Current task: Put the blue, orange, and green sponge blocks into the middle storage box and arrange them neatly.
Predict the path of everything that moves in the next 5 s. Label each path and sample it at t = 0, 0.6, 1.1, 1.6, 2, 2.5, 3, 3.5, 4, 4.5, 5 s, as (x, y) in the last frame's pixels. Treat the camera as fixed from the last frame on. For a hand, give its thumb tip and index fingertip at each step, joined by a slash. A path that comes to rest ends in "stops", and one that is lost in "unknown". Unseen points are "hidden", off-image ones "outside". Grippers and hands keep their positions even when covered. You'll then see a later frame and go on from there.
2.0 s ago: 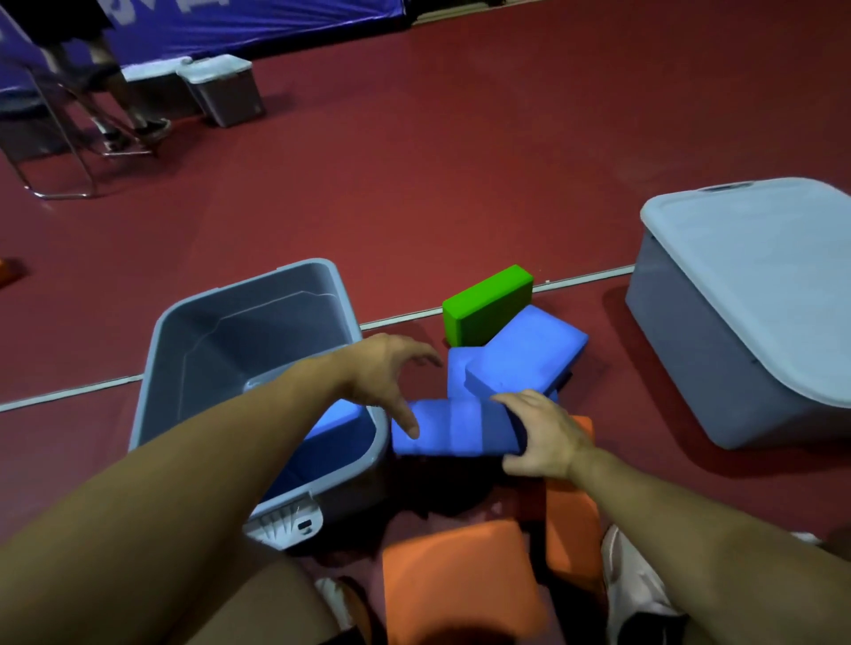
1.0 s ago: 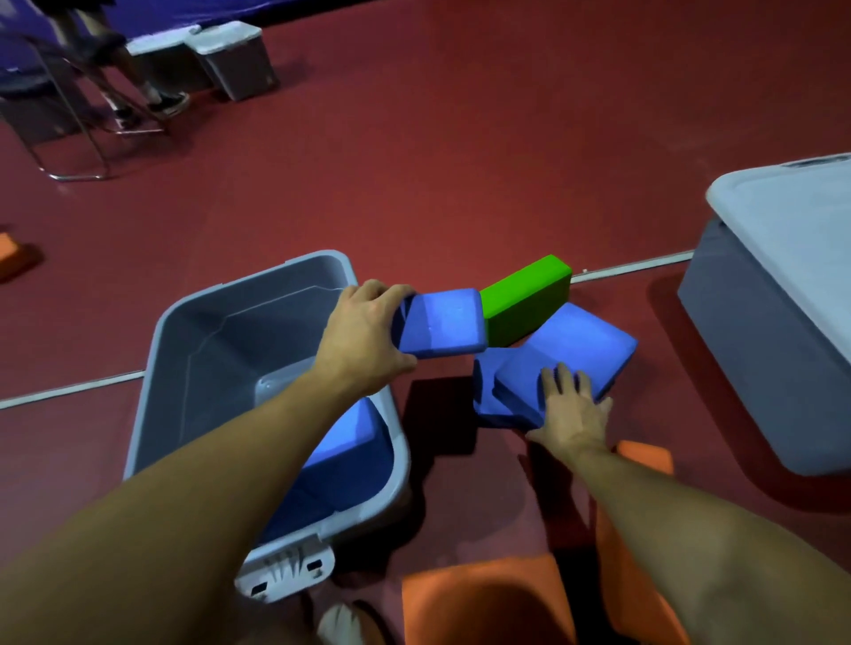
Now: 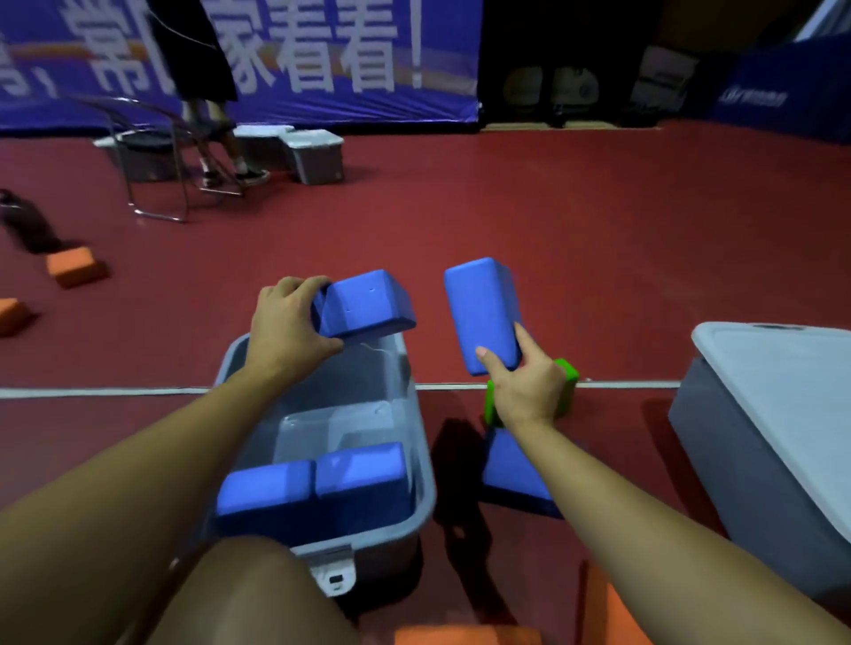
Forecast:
blue sponge block: (359, 307) (249, 406) (259, 430) (273, 442) stops
blue sponge block: (484, 314) (329, 382) (336, 414) (343, 419) (342, 422) (345, 425) (342, 427) (343, 428) (347, 428) stops
orange sponge block: (613, 612) (613, 612) (613, 612) (613, 612) (613, 612) (613, 612) (613, 612) (613, 612) (613, 612) (613, 612) (616, 575)
left hand: (335, 345)/(325, 286) (222, 436)/(221, 387) (250, 449)/(249, 411) (263, 457)/(265, 424) (260, 454)/(265, 422) (259, 456)/(269, 430) (264, 465)/(269, 432) (264, 479)/(269, 435) (268, 471)/(265, 424) (400, 458)/(396, 430) (495, 503)/(502, 459)
right hand: (479, 348)/(510, 324) (360, 382)/(365, 368) (366, 407)/(359, 400) (365, 438)/(351, 397) (364, 436)/(349, 399) (367, 438)/(351, 404) (352, 452)/(349, 410) (350, 451)/(346, 413) (353, 431)/(359, 399) (536, 499)/(563, 464) (581, 503)/(623, 469)

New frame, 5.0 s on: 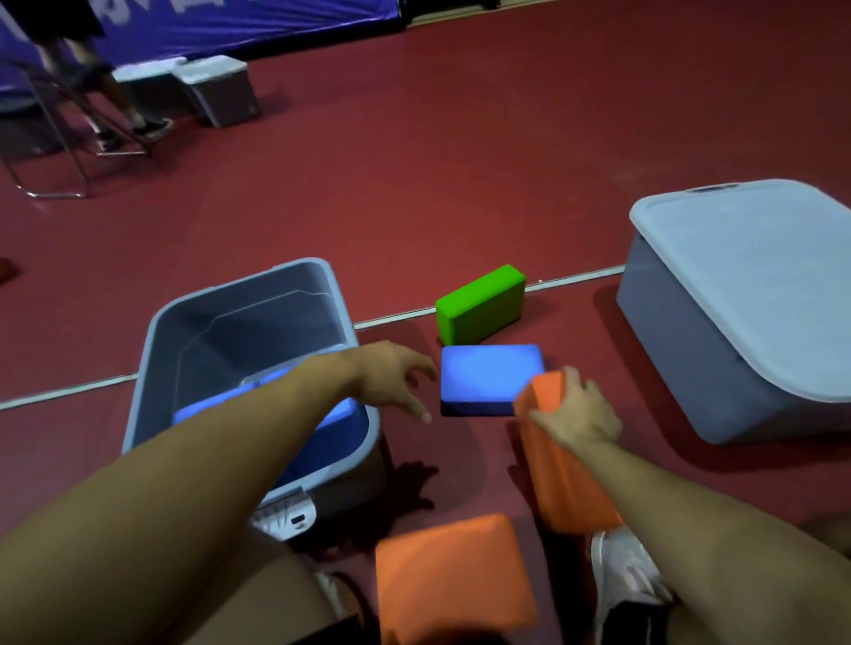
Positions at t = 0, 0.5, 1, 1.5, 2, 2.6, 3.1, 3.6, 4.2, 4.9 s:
orange sponge block: (565, 455) (443, 364) (437, 379) (431, 376) (441, 310) (174, 255) (182, 339) (222, 363) (220, 374) (225, 381)
orange sponge block: (453, 579) (453, 579) (452, 582) (438, 573) (541, 417) (293, 248) (261, 313) (293, 339) (287, 351) (285, 352)
left hand: (427, 419)/(435, 376) (427, 370)/(433, 300) (423, 379)/(438, 315) (420, 375)/(433, 312) (423, 324)/(412, 260) (167, 301)/(116, 228) (169, 357)/(150, 301) (216, 380)/(206, 340) (211, 389)/(211, 356) (212, 385)/(218, 360)
right hand: (522, 400)/(561, 360) (469, 380)/(488, 307) (484, 551)/(502, 489) (471, 535)/(473, 499) (538, 392)/(603, 388) (316, 281)/(348, 214) (275, 326)/(252, 270) (295, 362)/(277, 335) (276, 377)/(275, 350) (271, 376)/(280, 355)

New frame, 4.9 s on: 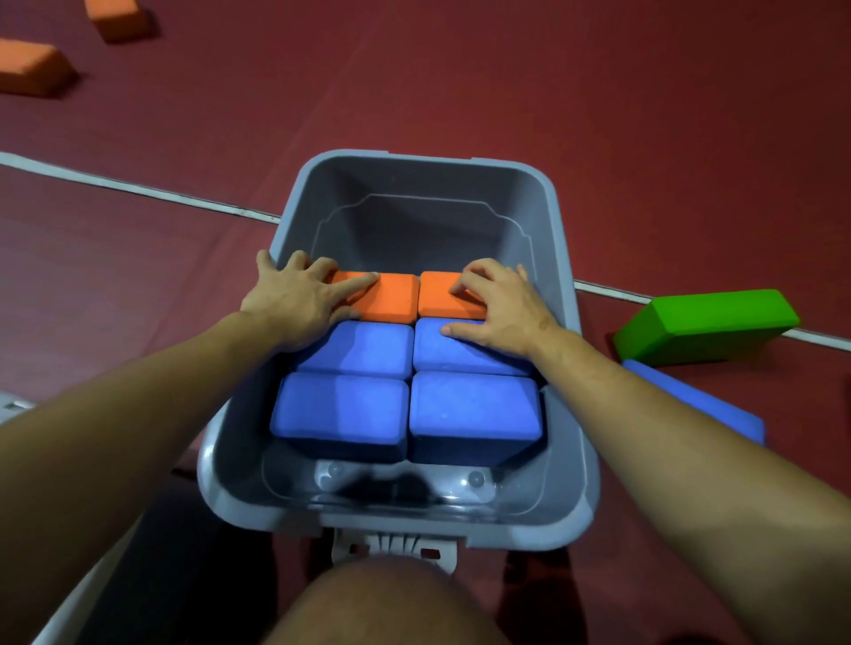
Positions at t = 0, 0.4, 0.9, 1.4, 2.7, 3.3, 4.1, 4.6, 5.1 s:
blue sponge block: (697, 404) (697, 404) (697, 404) (697, 404) (697, 404) (697, 404) (697, 404) (697, 404) (702, 442)
orange sponge block: (372, 297) (371, 293) (370, 291) (367, 287) (414, 329) stops
orange sponge block: (461, 295) (460, 296) (461, 295) (466, 294) (525, 344) stops
green sponge block: (705, 327) (705, 327) (705, 327) (705, 327) (705, 327) (705, 327) (717, 326) (672, 184) (539, 238)
left hand: (362, 302)/(374, 266) (361, 296)/(374, 259) (361, 364)/(366, 299) (362, 346)/(368, 288) (381, 362)/(347, 279) (587, 351)/(558, 267) (647, 309)/(648, 256) (652, 289)/(728, 165) (547, 311)/(568, 205)
right hand: (441, 327)/(453, 295) (442, 327)/(453, 296) (442, 331)/(448, 291) (440, 345)/(445, 307) (521, 352)/(567, 296) (670, 303)/(699, 286) (701, 349)/(736, 296) (739, 304)/(826, 197) (637, 404)/(666, 350)

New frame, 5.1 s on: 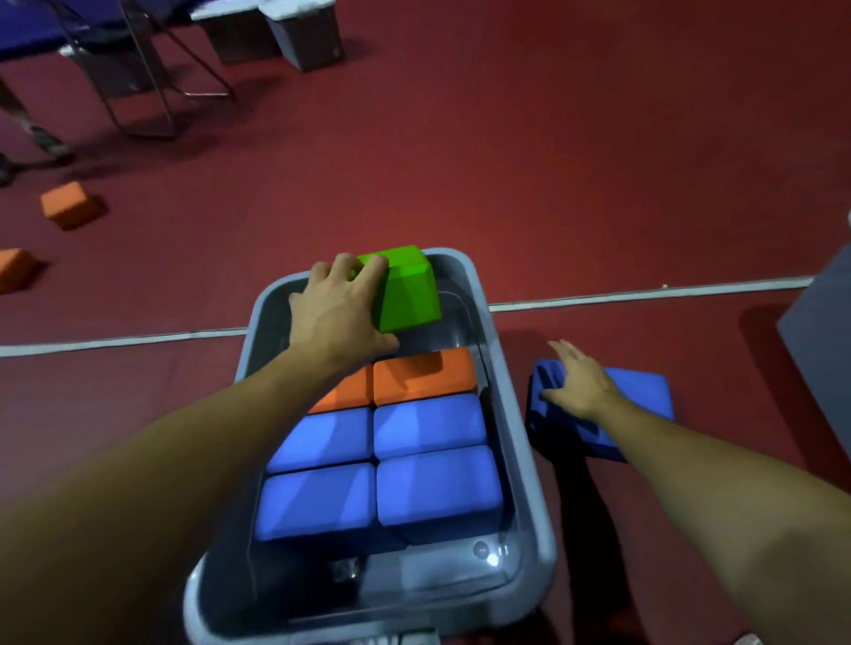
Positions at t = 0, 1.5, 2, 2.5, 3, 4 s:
blue sponge block: (601, 410) (508, 187) (415, 293) (411, 321) (414, 333) (419, 334)
green sponge block: (395, 289) (368, 274) (316, 316) (327, 339) (329, 347) (328, 348)
left hand: (392, 345)/(379, 264) (373, 317)/(340, 241) (309, 343)/(289, 285) (316, 368)/(314, 314) (319, 371)/(323, 332) (343, 375)/(325, 347)
right hand: (539, 395)/(551, 342) (528, 244)/(591, 172) (442, 316)/(449, 244) (434, 342)/(431, 289) (433, 344)/(441, 321) (414, 355)/(436, 329)

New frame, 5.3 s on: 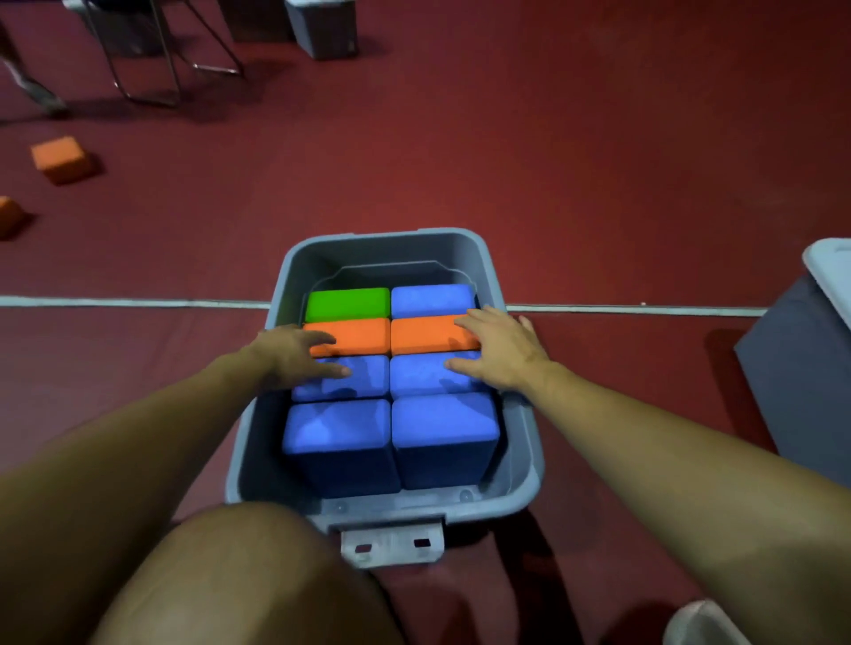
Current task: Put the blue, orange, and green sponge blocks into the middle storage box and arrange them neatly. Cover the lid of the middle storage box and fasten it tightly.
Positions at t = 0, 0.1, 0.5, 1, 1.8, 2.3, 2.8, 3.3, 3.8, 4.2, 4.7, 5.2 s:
light gray storage box lid: hidden hidden hidden outside outside outside hidden hidden (846, 102) (436, 295) (425, 304) (384, 326)
left hand: (354, 374)/(335, 341) (370, 357)/(359, 323) (455, 383)/(446, 357) outside outside outside outside outside (527, 182)/(468, 155) (293, 341)/(269, 349) (276, 383)/(259, 388) (255, 438)/(243, 444)
right hand: (446, 363)/(455, 321) (458, 352)/(466, 305) (623, 349)/(629, 286) outside outside outside outside outside (567, 295)/(587, 243) (380, 391)/(374, 350) (375, 445)/(367, 359) (355, 461)/(354, 395)

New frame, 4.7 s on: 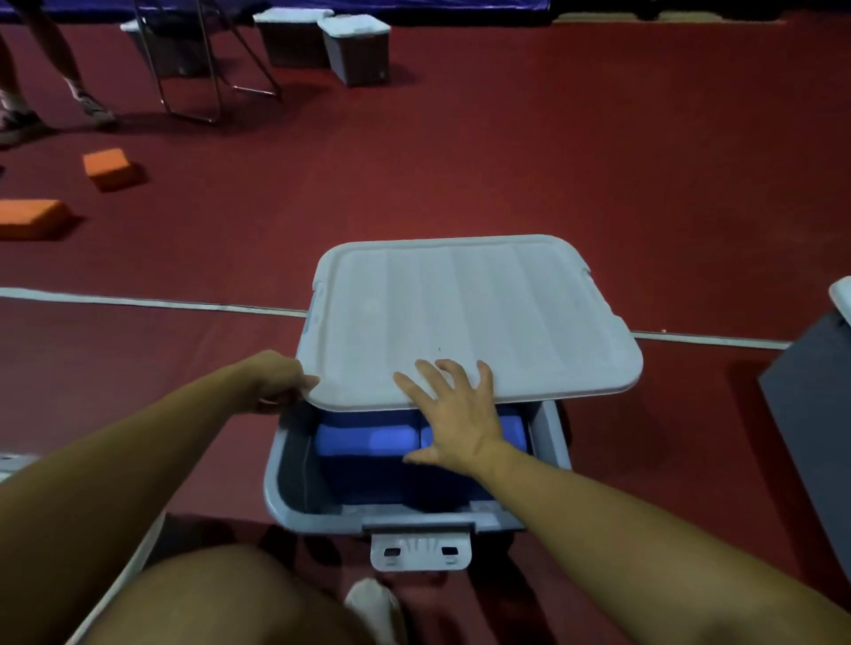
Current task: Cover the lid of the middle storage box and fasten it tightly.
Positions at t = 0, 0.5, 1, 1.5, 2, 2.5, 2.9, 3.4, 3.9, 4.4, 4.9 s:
light gray storage box lid: (463, 319) (423, 338) (463, 363) (436, 360) (441, 384) (437, 382) (436, 382) (429, 377) stops
left hand: (312, 387)/(298, 391) (292, 439)/(280, 444) (332, 389)/(294, 342) (338, 399)/(299, 411) (351, 487)/(309, 476) (328, 531)/(322, 475) (318, 536)/(318, 484) (318, 528)/(328, 475) (317, 518)/(327, 465) (316, 517)/(328, 463) (316, 524)/(344, 449)
right hand: (403, 454)/(401, 369) (387, 467)/(386, 403) (464, 448)/(492, 434) (465, 413)/(501, 402) (510, 407)/(521, 390) (525, 400)/(526, 384) (515, 402)/(522, 382) (490, 410)/(519, 372) (415, 530)/(430, 469) (436, 538)/(425, 482) (447, 485)/(484, 463)

